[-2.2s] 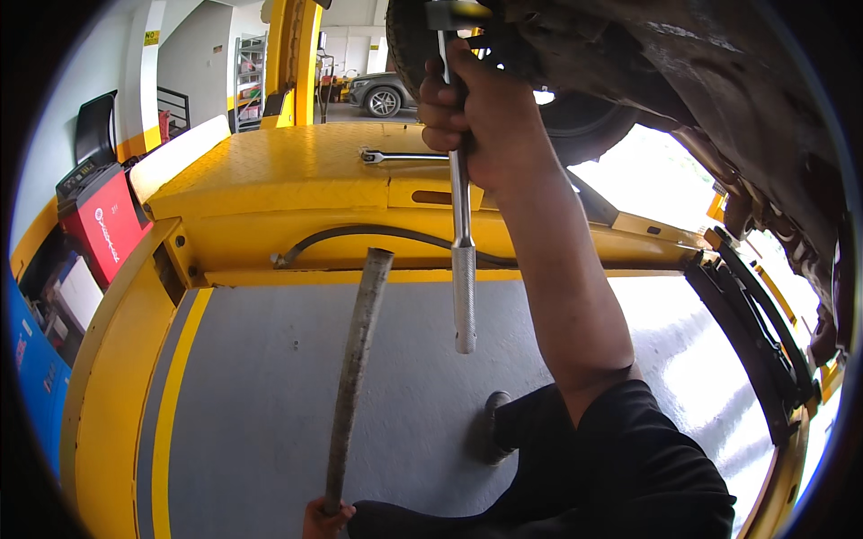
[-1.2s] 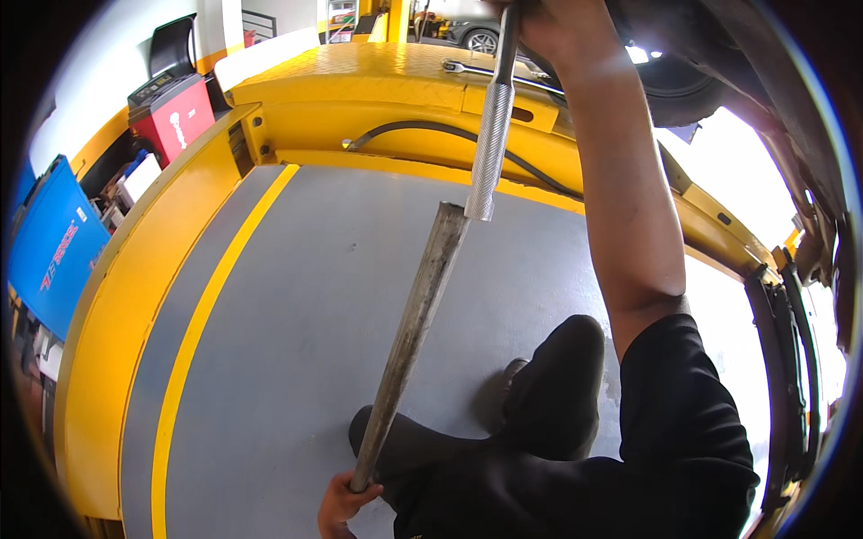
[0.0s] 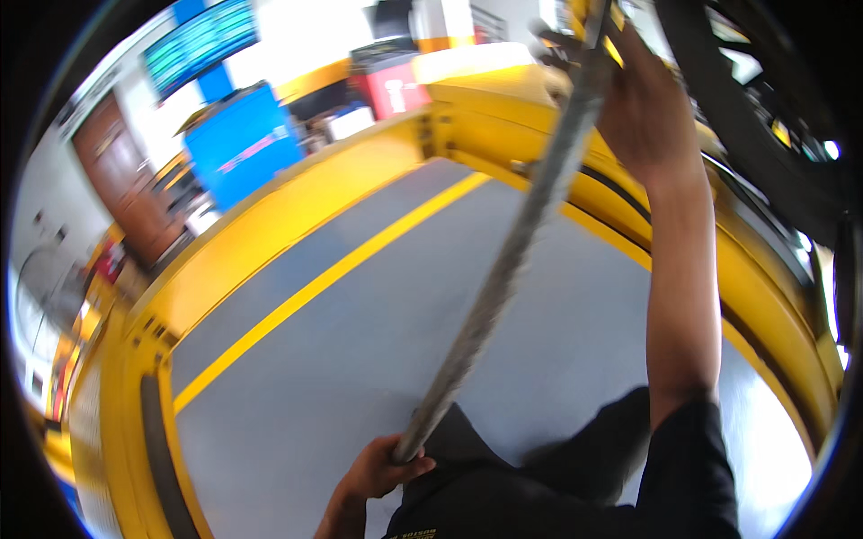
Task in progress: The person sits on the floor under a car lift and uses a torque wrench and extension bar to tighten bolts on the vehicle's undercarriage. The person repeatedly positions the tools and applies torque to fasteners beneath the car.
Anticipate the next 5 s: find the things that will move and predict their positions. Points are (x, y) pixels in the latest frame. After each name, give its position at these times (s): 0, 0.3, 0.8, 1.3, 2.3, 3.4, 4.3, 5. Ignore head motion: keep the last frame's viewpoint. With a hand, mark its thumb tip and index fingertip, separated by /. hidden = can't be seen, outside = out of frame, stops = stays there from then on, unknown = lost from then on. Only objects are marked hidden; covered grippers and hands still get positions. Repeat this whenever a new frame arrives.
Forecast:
chrome breaker bar with socket: (597, 20) outside outside hidden hidden hidden hidden outside
long grey metal extension pipe: (510, 269) (533, 230) (493, 313) (420, 369) (157, 169) (444, 201) (428, 116) (371, 76)
left hand: (436, 464)/(421, 462) (423, 479)/(418, 451) (421, 470)/(362, 448) (304, 527)/(314, 522) (126, 532)/(142, 531) (265, 471)/(296, 475) (291, 387)/(327, 362) (248, 353)/(273, 312)
right hand: (625, 55)/(586, 45) (517, 282)/(474, 314) (504, 246)/(498, 288) (473, 191)/(414, 245) unknown

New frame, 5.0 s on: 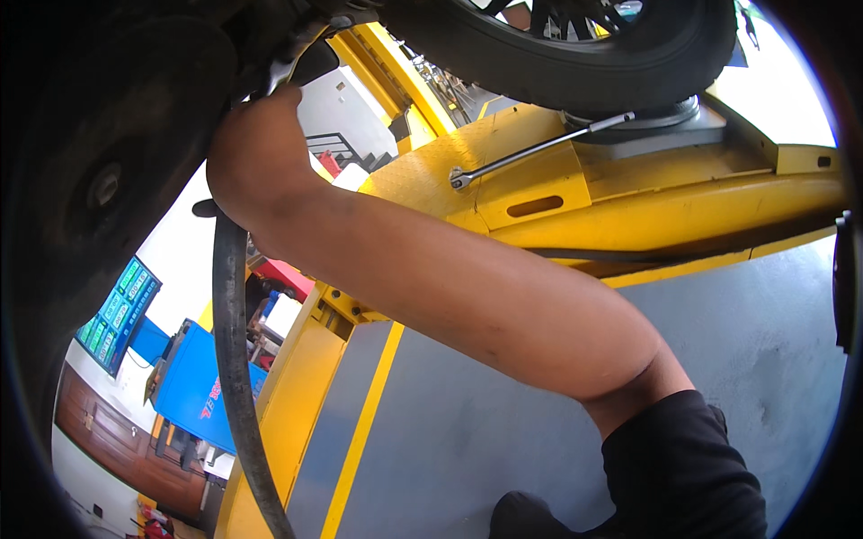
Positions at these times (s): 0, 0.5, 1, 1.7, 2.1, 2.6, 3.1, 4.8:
chrome breaker bar with socket: (279, 74) (309, 103) (316, 73) (328, 54) (342, 77) (339, 82) (317, 81) hidden
long grey metal extension pipe: (232, 357) (415, 332) (477, 246) (454, 263) (445, 256) (442, 273) (394, 337) (220, 329)
left hand: outside (494, 442)/(488, 431) (558, 332)/(554, 324) (532, 378)/(529, 379) (528, 373)/(523, 380) (526, 398)/(518, 403) (488, 498)/(477, 505) unknown
right hand: (250, 188)/(250, 175) (284, 157)/(289, 150) (303, 101)/(327, 95) (301, 79)/(319, 89) outside outside outside (268, 110)/(284, 78)

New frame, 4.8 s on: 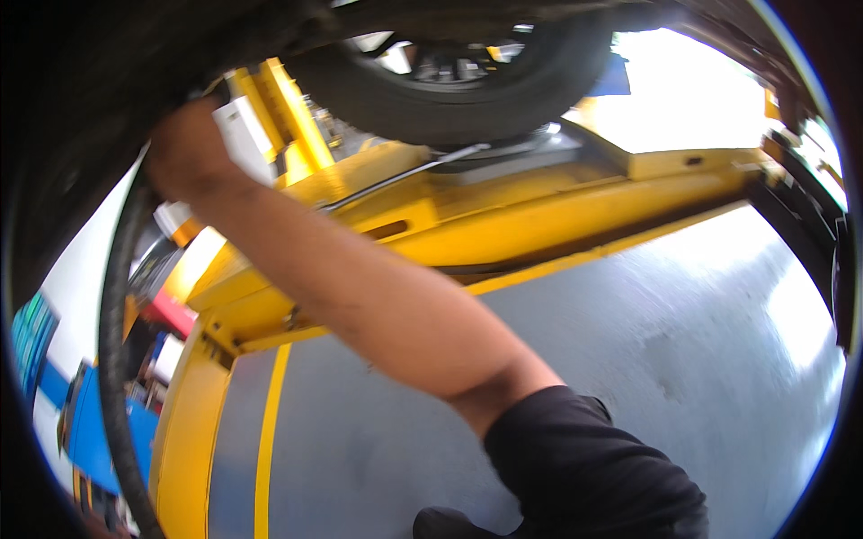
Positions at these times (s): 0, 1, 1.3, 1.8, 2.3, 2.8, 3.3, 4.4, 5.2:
chrome breaker bar with socket: hidden (194, 127) (218, 85) (261, 83) (237, 98) hidden hidden (159, 171) (216, 94)
long grey metal extension pipe: (113, 350) (274, 319) (318, 251) (347, 256) (321, 286) (222, 395) (87, 409) (183, 393) (317, 236)
right hand: (161, 142)/(178, 112) (184, 154)/(187, 145) (195, 109)/(194, 112) (241, 89)/(242, 87) (300, 54)/outside (291, 45)/outside (293, 41)/outside (167, 158)/(164, 163) (193, 77)/(198, 110)

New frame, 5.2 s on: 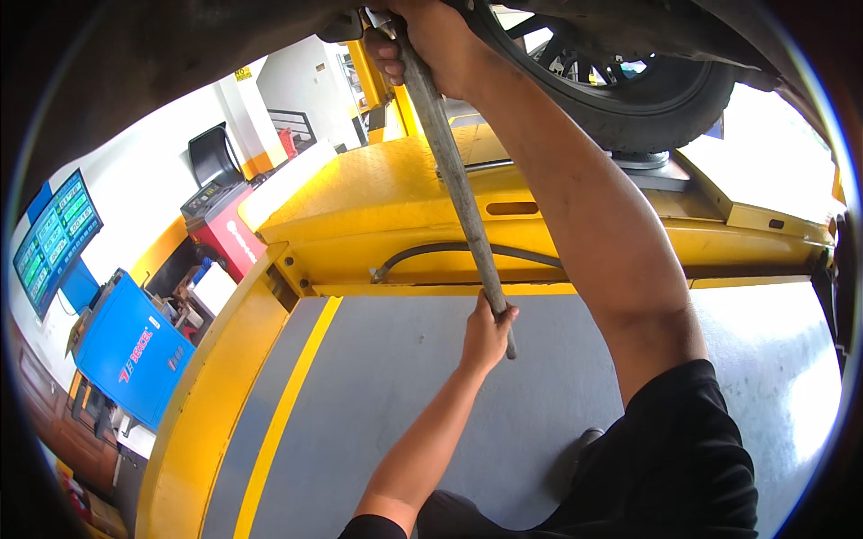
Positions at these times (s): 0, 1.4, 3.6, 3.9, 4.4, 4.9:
long grey metal extension pipe: (461, 195) (253, 284) (457, 193) (448, 221) (286, 306) (228, 296)
left hand: (515, 308)/(504, 305) outside (517, 287)/(492, 280) (505, 331)/(488, 325) outside/(311, 523) outside/(252, 521)
right hand: outside/(372, 25) (527, 21)/outside outside/(375, 28) outside/(373, 17) (376, 20)/(350, 10) outside

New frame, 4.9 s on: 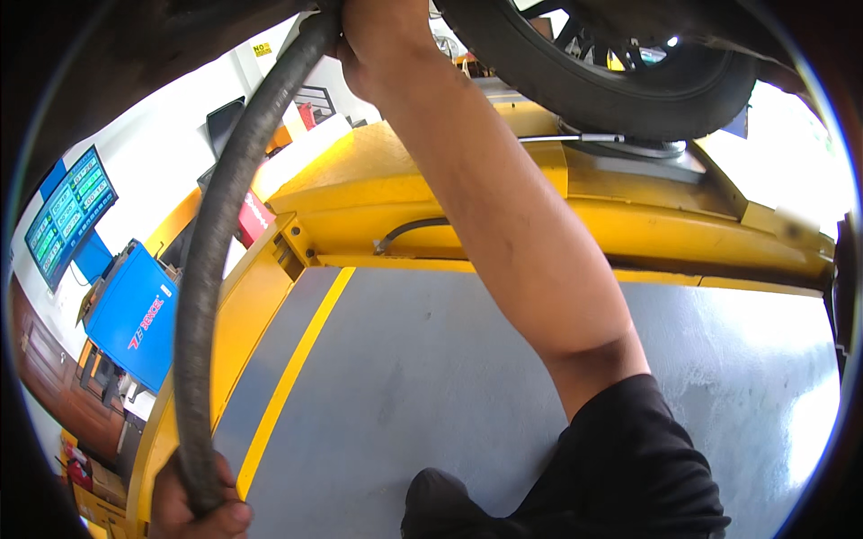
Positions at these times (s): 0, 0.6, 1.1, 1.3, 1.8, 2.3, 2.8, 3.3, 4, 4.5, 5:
chrome breaker bar with socket: hidden (386, 186) (434, 216) (438, 226) (469, 292) (393, 227) (380, 93) (438, 77) (445, 113) (257, 93) (321, 144)
long grey metal extension pipe: (208, 249) (436, 316) (510, 421) (496, 420) (493, 447) (484, 457) stops
left hand: (242, 504)/(226, 473) (463, 395)/(457, 396) (523, 437)/(519, 439) (513, 439)/(510, 441) (504, 466)/(491, 468) (391, 241)/(410, 212) outside outside outside outside outside
right hand: outside (366, 139)/(360, 137) (424, 91)/(400, 130) (394, 100)/(386, 151) (411, 245)/(450, 251) (387, 252)/(393, 229) (391, 160)/(397, 169) (473, 147)/(482, 159) (462, 222)/(472, 240) (146, 350)/(175, 302) (332, 325)/(329, 295)

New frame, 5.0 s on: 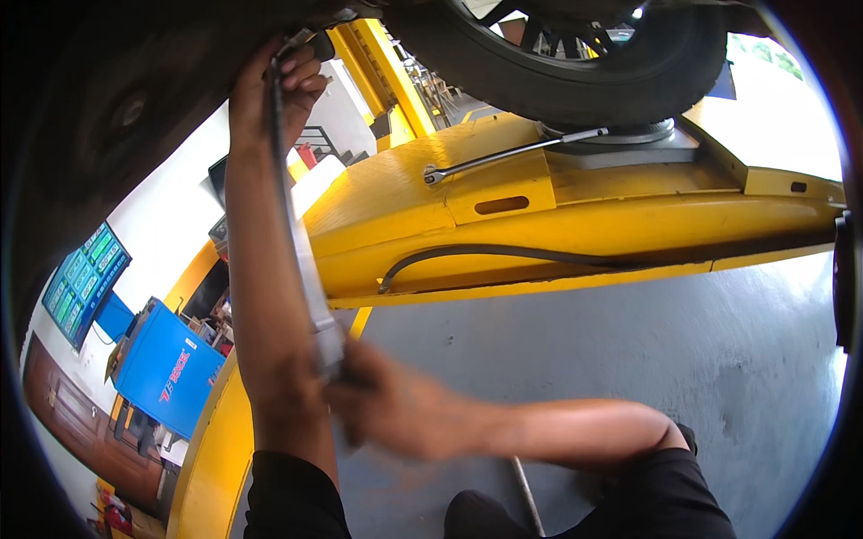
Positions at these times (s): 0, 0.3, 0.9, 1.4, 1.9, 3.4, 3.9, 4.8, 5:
chrome breaker bar with socket: (289, 209) (384, 136) (390, 156) (210, 197) (377, 153) (441, 156) (169, 208) (194, 260) (200, 258)
left hand: (288, 31)/(307, 36) (304, 7)/(314, 18) (318, 0)/(338, 16) (296, 14)/(323, 16) (317, 11)/(322, 34) (329, 0)/(349, 8) (288, 13)/(321, 14) (247, 43)/(282, 30) (244, 39)/(277, 38)
right hand: (330, 374)/(328, 345) (446, 228)/(449, 221) (433, 293)/(438, 292) (156, 435)/(163, 341) (425, 266)/(433, 260) (444, 264)/(458, 277) (164, 484)/(151, 421) (505, 147)/(512, 136) (498, 162)/(503, 154)

